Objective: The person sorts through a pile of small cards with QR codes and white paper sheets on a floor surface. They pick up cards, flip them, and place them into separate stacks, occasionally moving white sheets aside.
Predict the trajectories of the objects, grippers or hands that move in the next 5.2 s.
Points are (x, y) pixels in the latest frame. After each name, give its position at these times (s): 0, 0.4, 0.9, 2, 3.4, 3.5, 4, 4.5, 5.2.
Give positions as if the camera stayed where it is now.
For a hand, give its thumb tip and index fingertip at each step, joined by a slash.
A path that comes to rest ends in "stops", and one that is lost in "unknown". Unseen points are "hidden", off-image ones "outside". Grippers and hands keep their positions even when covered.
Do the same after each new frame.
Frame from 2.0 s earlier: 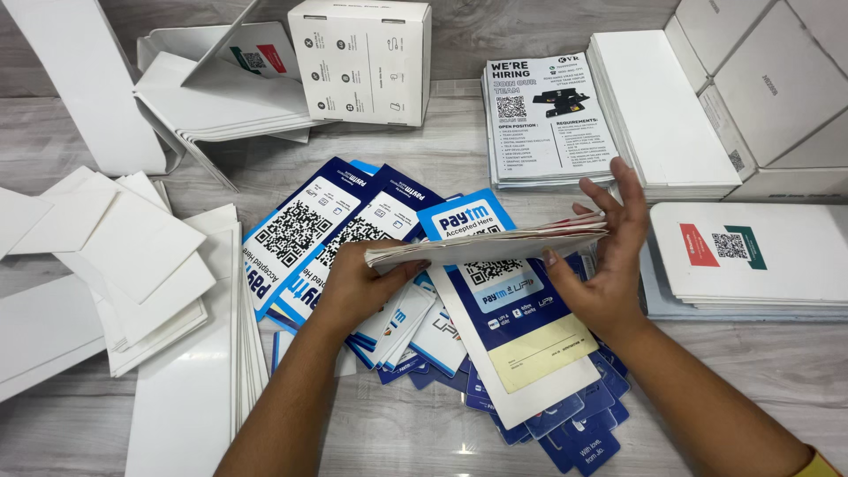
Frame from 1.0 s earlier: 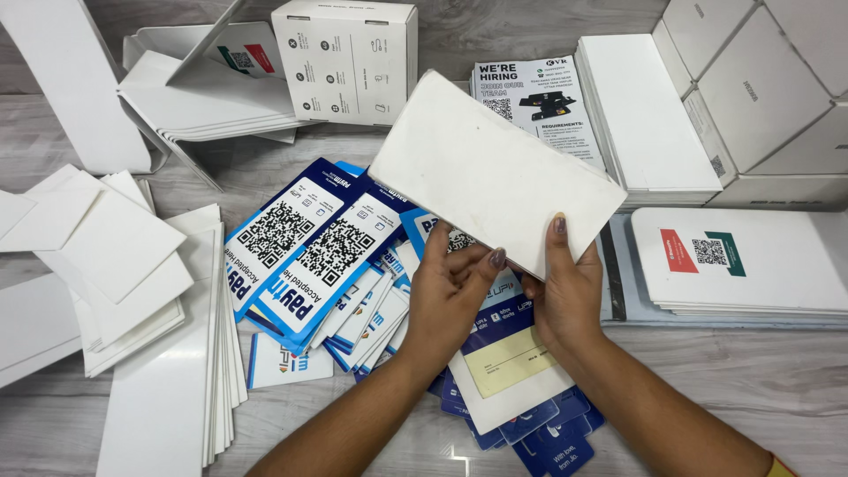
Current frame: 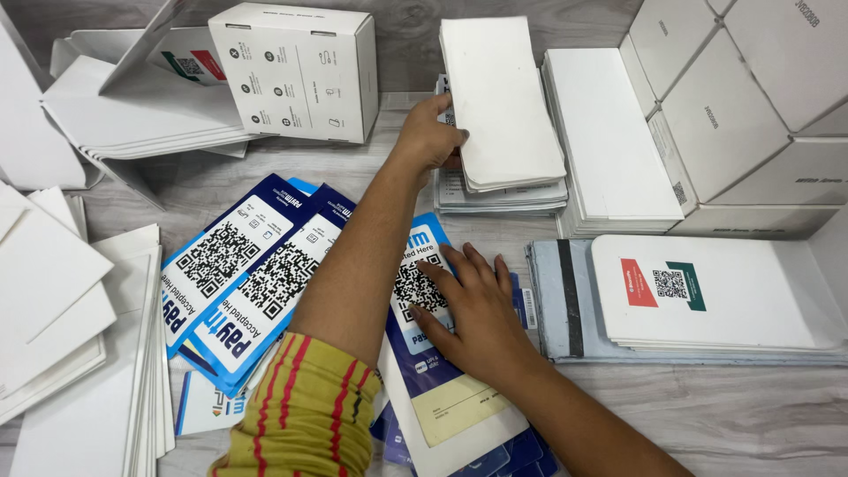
stack of white sheets: (501, 103) (519, 113) (475, 139) stops
bunch of blue Paytm QR sheets with yellow strips: (435, 325) (435, 325) (435, 325) (447, 291) (402, 333) (404, 330) (437, 304) (517, 254) (506, 239)
left hand: (466, 137)/(457, 99) (471, 136)/(473, 120) (380, 272)/(361, 208) (367, 274)/(337, 221) (410, 340)/(369, 254) (416, 332)/(372, 252) (405, 300)/(360, 225) (392, 330)/(397, 279) (415, 300)/(419, 281)
right hand: (418, 315)/(424, 267) (424, 317)/(427, 271) (399, 381)/(416, 268) (427, 318)/(488, 226) (454, 295)/(497, 252) (457, 295)/(486, 256) (460, 282)/(462, 268) (572, 228)/(561, 209) (501, 256)/(499, 234)

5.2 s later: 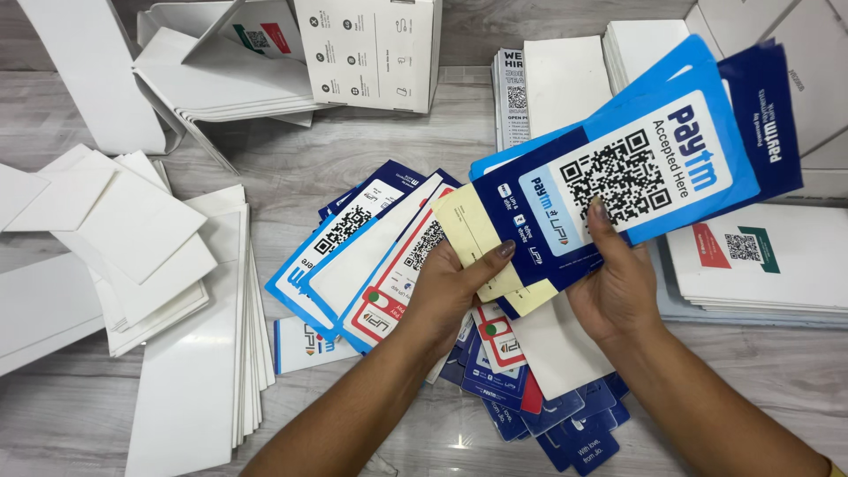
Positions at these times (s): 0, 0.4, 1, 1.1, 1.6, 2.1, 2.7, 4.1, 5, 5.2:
bunch of blue Paytm QR sheets with yellow strips: (610, 183) (507, 190) (501, 231) (494, 232) (522, 169) (560, 201) (514, 67) (582, 97) stops
bunch of red and blue QR sheets with white backs: (404, 272) (404, 272) (404, 272) (404, 272) (404, 272) (404, 272) (404, 272) (404, 272) (490, 242) (435, 210)
left hand: (507, 248)/(503, 235) (406, 205)/(411, 200) (433, 239)/(427, 222) (430, 241)/(426, 226) (451, 218)/(454, 198) (490, 245)/(474, 183) (464, 130)/(460, 109) (460, 272)/(433, 210) (471, 234)/(494, 206) (402, 221)/(393, 183)
right hand: (596, 204)/(589, 186) (671, 166)/(676, 148) (653, 194)/(593, 171) (627, 209)/(600, 172) (639, 199)/(595, 171) (574, 208)/(568, 190) (494, 276)/(513, 219) (511, 305)/(493, 230) (641, 176)/(597, 169) (612, 199)/(586, 189)

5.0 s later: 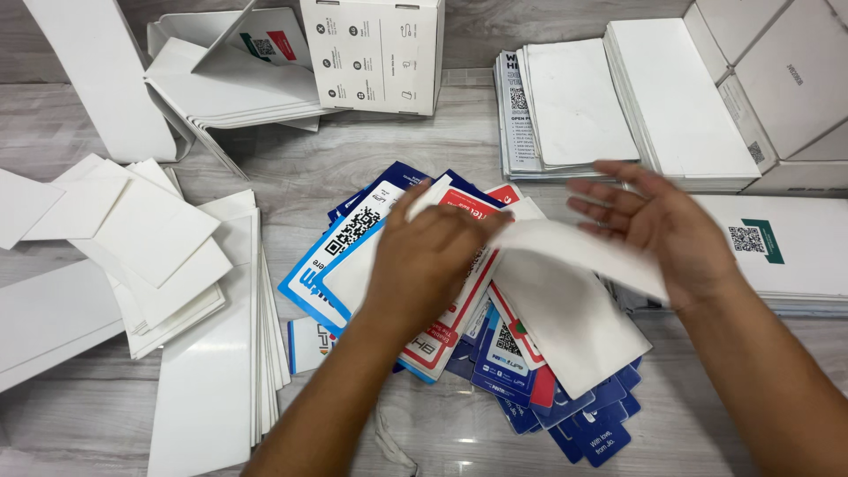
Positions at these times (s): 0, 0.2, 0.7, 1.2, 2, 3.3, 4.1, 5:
bunch of red and blue QR sheets with white backs: (510, 252) (448, 221) (462, 274) (435, 212) (512, 201) (453, 261) (477, 290) (504, 224)
white-backed sheet: (563, 311) (563, 311) (563, 311) (550, 249) hidden hidden hidden hidden
left hand: (479, 241)/(500, 213) (410, 230)/(400, 193) (467, 300)/(413, 246) (401, 217)/(392, 194) (454, 254)/(476, 213) (467, 266)/(418, 207) (479, 264)/(500, 207) (417, 229)/(414, 203)
right hand: (641, 179)/(597, 173) (614, 202)/(587, 192) (501, 296)/(548, 208) (575, 218)/(565, 216) (582, 217)/(559, 190) (558, 233)/(544, 227) (544, 246)/(582, 182) (585, 216)/(585, 205)

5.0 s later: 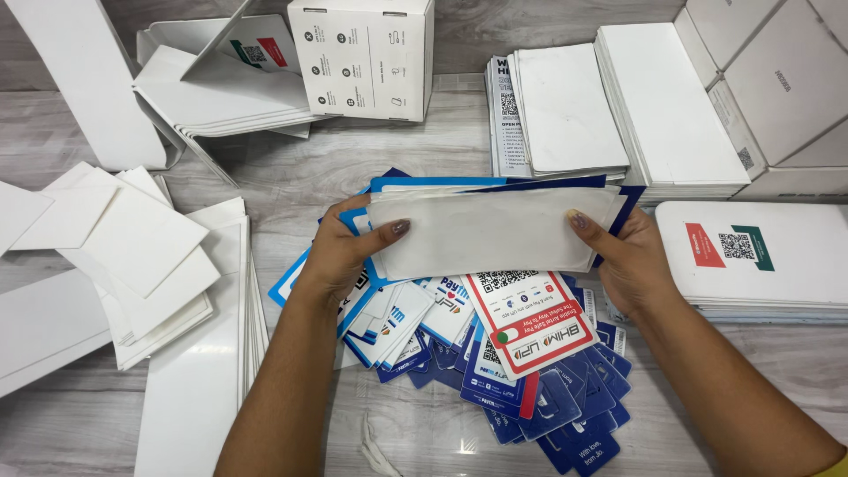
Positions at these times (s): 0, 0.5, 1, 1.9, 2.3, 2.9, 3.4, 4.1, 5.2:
bunch of red and blue QR sheets with white backs: (493, 231) (485, 239) (475, 239) (516, 93) (563, 102) (575, 103) stops
bunch of Paytm and Airtel QR sheets: (318, 272) (318, 272) (318, 272) (318, 272) (318, 272) (318, 272) (382, 244) (418, 266) (491, 269)
left hand: (406, 235)/(404, 209) (418, 245)/(415, 226) (412, 236)/(400, 190) (465, 141)/(453, 119) (535, 127)/(511, 137) (472, 210)/(441, 159) (411, 269)/(365, 206) (458, 270)/(401, 205) (528, 292)/(472, 220)
right hand: (576, 221)/(576, 209) (550, 248)/(553, 239) (537, 250)/(541, 262) (487, 303)/(507, 228) (493, 311)/(504, 234) (498, 283)/(510, 229) (478, 328)/(515, 225) (480, 276)/(538, 195) (570, 233)/(580, 208)

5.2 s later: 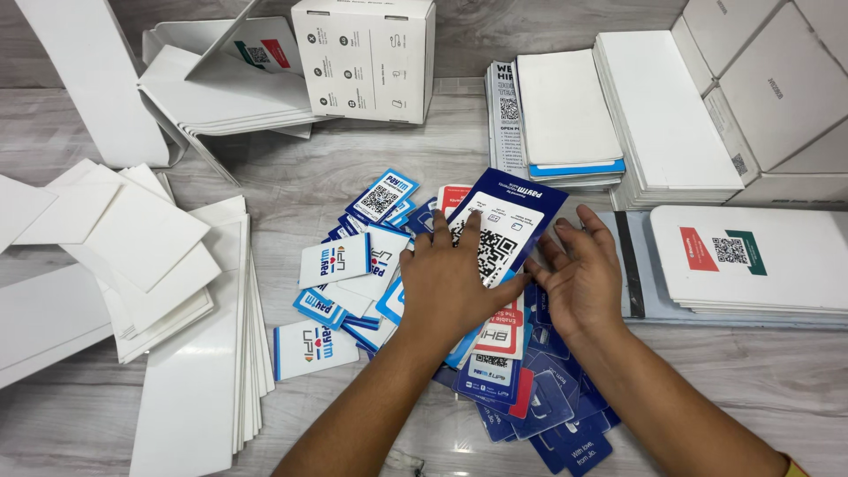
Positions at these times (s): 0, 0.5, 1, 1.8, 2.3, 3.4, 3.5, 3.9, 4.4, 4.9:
bunch of Paytm and Airtel QR sheets: (488, 254) (549, 222) (544, 188) (555, 206) (542, 221) (522, 109) (542, 119) (566, 110) stops
left hand: (524, 285)/(470, 215) (512, 246)/(463, 183) (460, 222)/(452, 201) (517, 319)/(530, 273) (490, 240)/(461, 192) (493, 124)/(496, 96) (517, 129)/(504, 123) (602, 110)/(533, 86) (581, 189)/(537, 91) (563, 117)/(524, 46)
right hand: (565, 228)/(576, 205) (576, 207)/(561, 193) (626, 196)/(617, 165) (568, 208)/(558, 194) (554, 211)/(545, 206) (488, 258)/(493, 222) (491, 260)/(495, 221) (494, 266)/(499, 220) (491, 263)/(494, 229) (492, 262)/(494, 233)

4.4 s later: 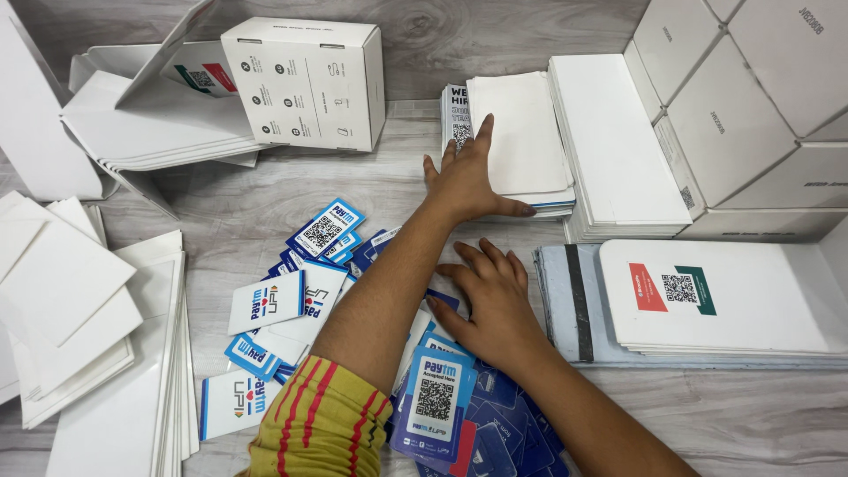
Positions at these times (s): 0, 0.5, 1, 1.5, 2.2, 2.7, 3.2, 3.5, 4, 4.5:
white Jio VoiceBox carton: (303, 85) (303, 85) (301, 82) (303, 82) (305, 115) (300, 176) (318, 142) (378, 122) outside outside
left hand: (531, 223)/(486, 120) (509, 150)/(465, 78) (395, 159)/(368, 95) (337, 120)/(307, 26) (340, 194)/(314, 133) (235, 186)/(217, 173) (251, 194)/(237, 155) (365, 235)/(267, 138) (712, 71)/outside outside
right hand: (433, 307)/(439, 268) (433, 306)/(438, 272) (434, 306)/(439, 274) (433, 308)/(438, 276) (397, 264)/(398, 215) (369, 164)/(392, 159) (377, 167)/(409, 120) (483, 144)/(496, 74) outside outside

